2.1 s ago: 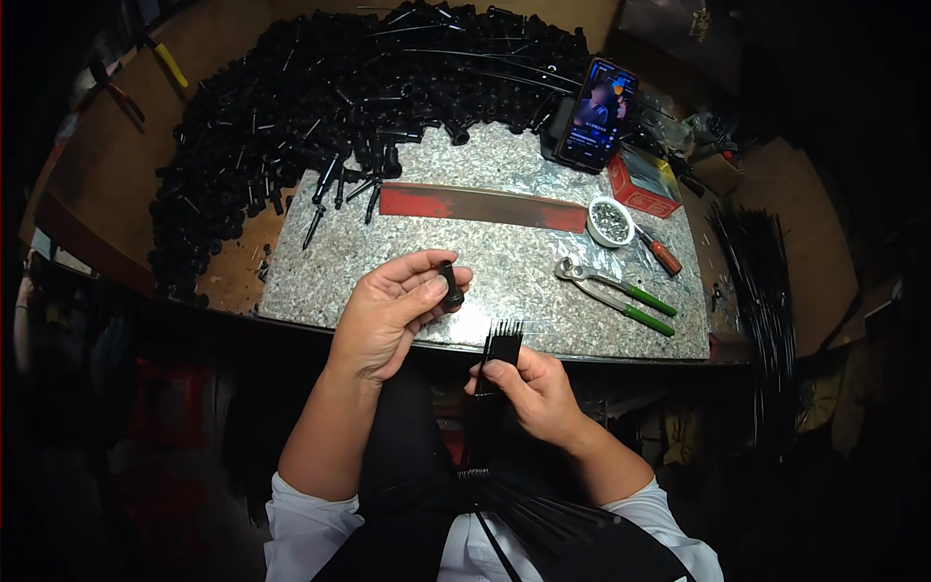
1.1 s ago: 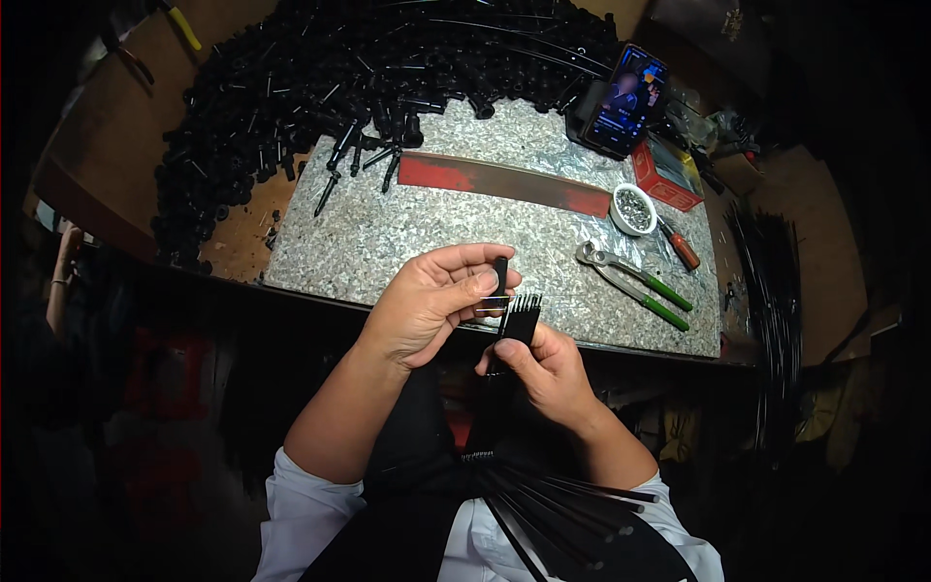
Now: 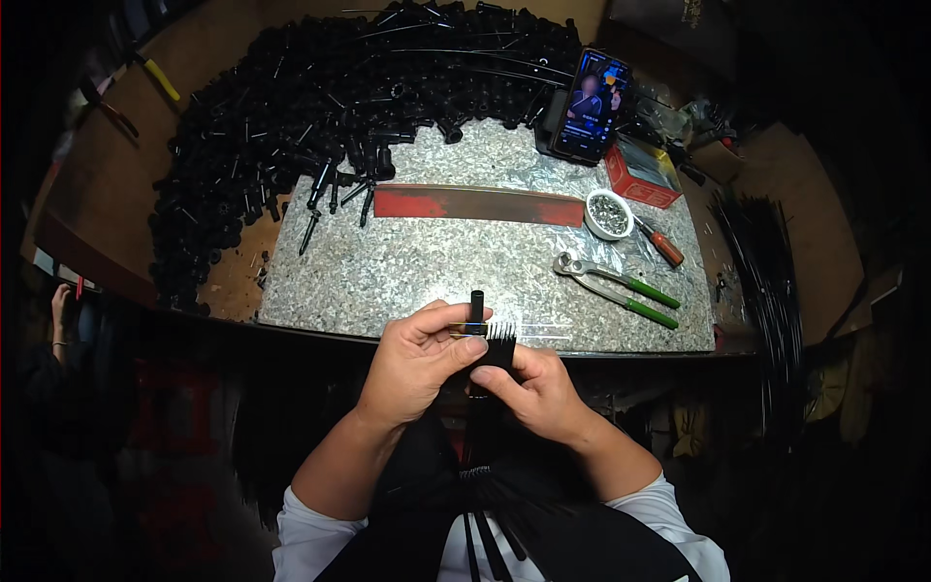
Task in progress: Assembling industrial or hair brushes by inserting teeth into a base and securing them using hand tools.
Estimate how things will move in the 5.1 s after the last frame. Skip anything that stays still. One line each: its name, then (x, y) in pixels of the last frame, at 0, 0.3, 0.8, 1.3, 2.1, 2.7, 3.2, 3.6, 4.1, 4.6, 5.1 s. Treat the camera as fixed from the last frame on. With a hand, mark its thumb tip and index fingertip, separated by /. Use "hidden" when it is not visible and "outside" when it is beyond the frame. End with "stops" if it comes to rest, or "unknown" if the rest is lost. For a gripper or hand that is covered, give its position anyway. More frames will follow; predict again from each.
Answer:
long black plastic flanged sleeve: hidden hidden hidden hidden hidden hidden hidden hidden hidden (440, 130) (493, 241)
left hand: (482, 343)/(487, 313) (479, 343)/(486, 314) (472, 351)/(485, 321) (454, 333)/(476, 321) (444, 332)/(483, 323) (454, 334)/(492, 321) (455, 333)/(497, 322) (455, 331)/(497, 319) (453, 333)/(494, 324) (464, 334)/(505, 324) (472, 335)/(511, 322)
right hand: (478, 374)/(471, 369) (473, 379)/(472, 373) (472, 381)/(476, 378) (466, 379)/(465, 373) (467, 383)/(464, 385) (479, 371)/(476, 379) (526, 387)/(537, 376) (424, 167)/(421, 160) (386, 158)/(393, 153) (451, 142)/(431, 115) (510, 222)/(488, 182)

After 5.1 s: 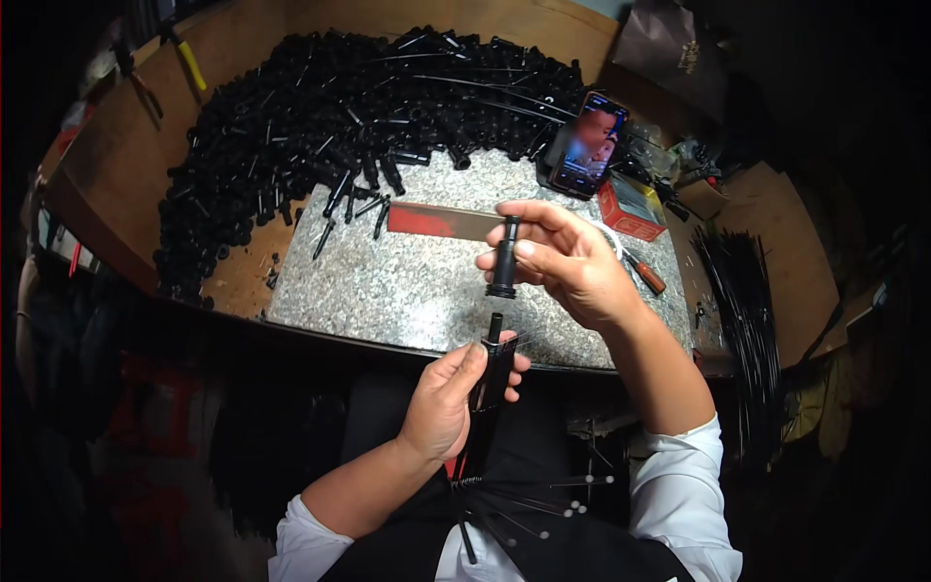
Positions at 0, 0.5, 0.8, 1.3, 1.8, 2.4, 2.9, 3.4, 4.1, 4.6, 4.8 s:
bundle of thin black wired ribs: (483, 415) (485, 412) (486, 411) (488, 409) (487, 413) (487, 411) (481, 406) (485, 406) (475, 406) (470, 414) (464, 419)
long black plastic flanged sleeve: (505, 259) (519, 277) (515, 276) (515, 282) (512, 304) (506, 303) (496, 306) (500, 306) (482, 301) (464, 300) (452, 299)
right hand: (522, 243)/(502, 207) (538, 262)/(520, 226) (536, 262)/(518, 224) (534, 267)/(514, 230) (514, 297)/(507, 252) (507, 303)/(503, 261) (494, 347)/(496, 272) (498, 365)/(503, 341) (484, 352)/(500, 307) (466, 377)/(473, 384) (458, 379)/(462, 390)

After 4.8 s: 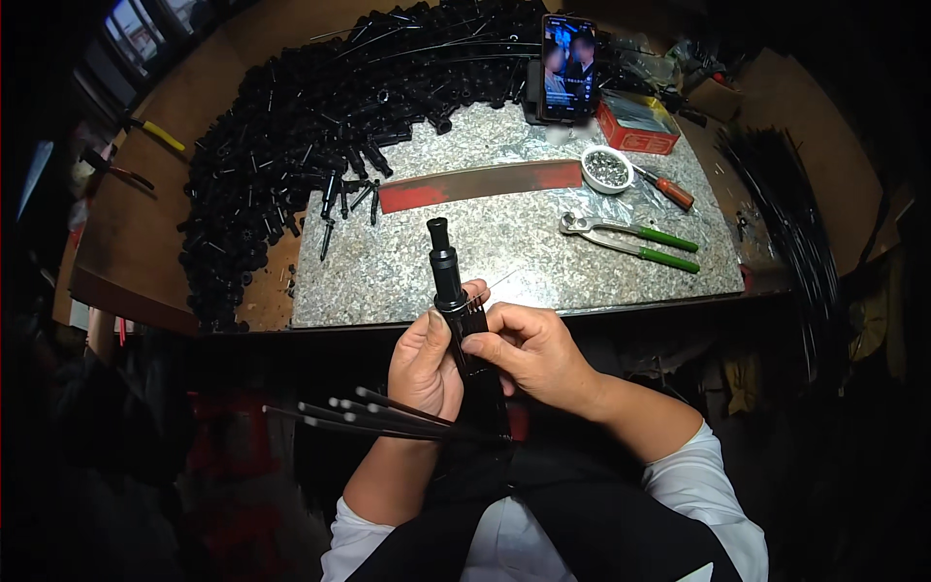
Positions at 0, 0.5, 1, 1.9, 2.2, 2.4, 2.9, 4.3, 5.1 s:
bundle of thin black wired ribs: (482, 384) (477, 388) (479, 388) (477, 387) (475, 387) (470, 385) (458, 380) (453, 375) (437, 362)
long black plastic flanged sleeve: (445, 265) (432, 283) (428, 274) (423, 275) (419, 278) (413, 280) (394, 284) (389, 275) (379, 258)
left hand: (434, 312)/(471, 286) (429, 316)/(470, 292) (427, 321)/(465, 294) (416, 315)/(458, 287) (420, 318)/(459, 294) (419, 318)/(452, 300) (411, 326)/(438, 301) (396, 320)/(427, 284) (355, 310)/(390, 285)
right hand: (470, 344)/(479, 354) (470, 338)/(480, 363) (462, 337)/(468, 358) (461, 339)/(479, 362) (459, 340)/(479, 364) (455, 341)/(480, 363) (442, 339)/(473, 359) (433, 335)/(452, 351) (418, 322)/(440, 327)

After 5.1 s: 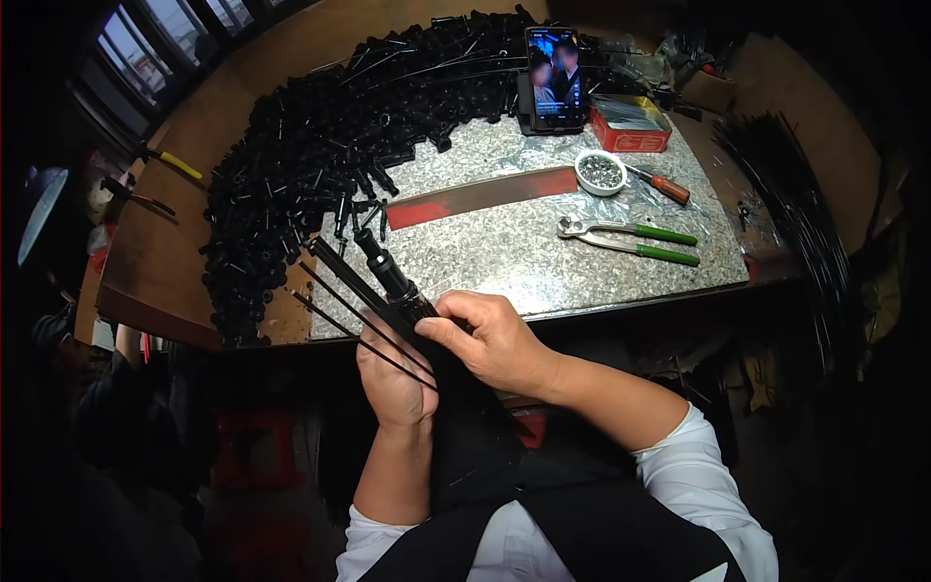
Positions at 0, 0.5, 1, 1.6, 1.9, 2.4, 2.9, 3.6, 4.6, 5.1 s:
bundle of thin black wired ribs: (444, 364) (407, 369) (409, 374) (419, 357) (391, 349) (389, 356) (398, 363) (400, 363) (424, 365) (416, 368)
long black plastic flanged sleeve: (386, 269) (356, 287) (355, 306) (365, 277) (348, 303) (349, 310) (357, 326) (369, 347) (396, 339) (389, 342)
green-handled pincers: (626, 239) (626, 239) (626, 239) (626, 239) (626, 239) (626, 239) (626, 239) (615, 237) (545, 296) (535, 292)
left hand: (366, 318)/(397, 294) (389, 321)/(377, 311) (388, 333)/(366, 315) (400, 314)/(370, 283) (398, 325)/(363, 299) (397, 330)/(377, 317) (407, 340)/(389, 333) (427, 343)/(410, 335) (450, 346)/(434, 346) (447, 411)/(426, 317)
right hand: (424, 326)/(446, 331) (401, 341)/(419, 338) (402, 356)/(430, 351) (402, 331)/(434, 335) (403, 338)/(424, 338) (406, 347)/(426, 348) (411, 360)/(428, 350) (628, 254)/(644, 235) (562, 336)/(581, 322) (559, 284)/(571, 267)

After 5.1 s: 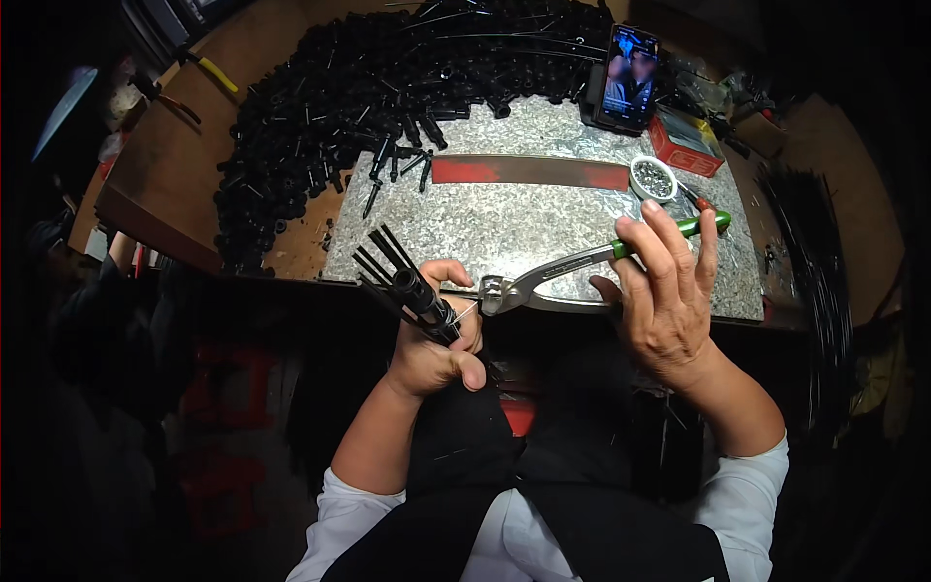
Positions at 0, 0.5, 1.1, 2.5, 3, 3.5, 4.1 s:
bundle of thin black wired ribs: (444, 332) (451, 326) (449, 325) (455, 320) (459, 325) (466, 335) (463, 337)
long black plastic flanged sleeve: (420, 298) (435, 292) (431, 301) (449, 288) (444, 301) (462, 303) (456, 306)
green-handled pincers: (582, 279) (553, 319) (547, 363) (555, 343) (550, 339) (572, 340) (564, 347)
left hand: (473, 384)/(462, 280) (504, 355)/(474, 296) (503, 371)/(490, 321) (497, 370)/(486, 279) (520, 368)/(489, 318) (515, 386)/(482, 304) (522, 362)/(472, 319)
right hand: (606, 278)/(625, 264) (588, 332)/(601, 312) (567, 402)/(573, 357) (592, 392)/(581, 379) (582, 371)/(598, 361) (612, 347)/(645, 331) (600, 354)/(627, 338)

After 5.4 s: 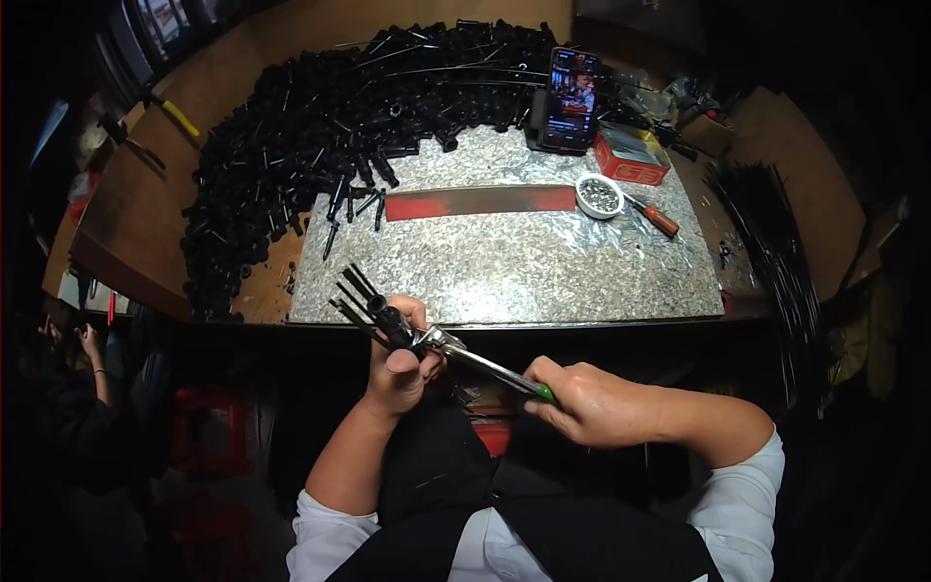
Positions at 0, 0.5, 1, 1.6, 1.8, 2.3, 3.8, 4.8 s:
bundle of thin black wired ribs: (410, 346) (395, 350) (426, 353) (428, 343) (429, 343) (427, 343) (439, 354) (466, 355)
long black plastic flanged sleeve: (391, 322) (368, 325) (417, 321) (421, 313) (422, 313) (422, 308) (446, 331) (480, 333)
green-handled pincers: (498, 371) (538, 335) (549, 317) (541, 328) (543, 327) (537, 330) (555, 356) (556, 362)
left hand: (395, 366)/(421, 325) (396, 365)/(406, 340) (466, 386)/(439, 339) (483, 361)/(442, 336) (485, 360)/(443, 338) (481, 358)/(443, 335) (483, 415)/(494, 330) (511, 406)/(502, 341)
right hand: (536, 412)/(547, 393) (577, 360)/(601, 344) (587, 307)/(610, 290) (600, 315)/(614, 324) (599, 315)/(615, 324) (589, 321)/(621, 328) (595, 383)/(605, 343) (571, 382)/(572, 366)

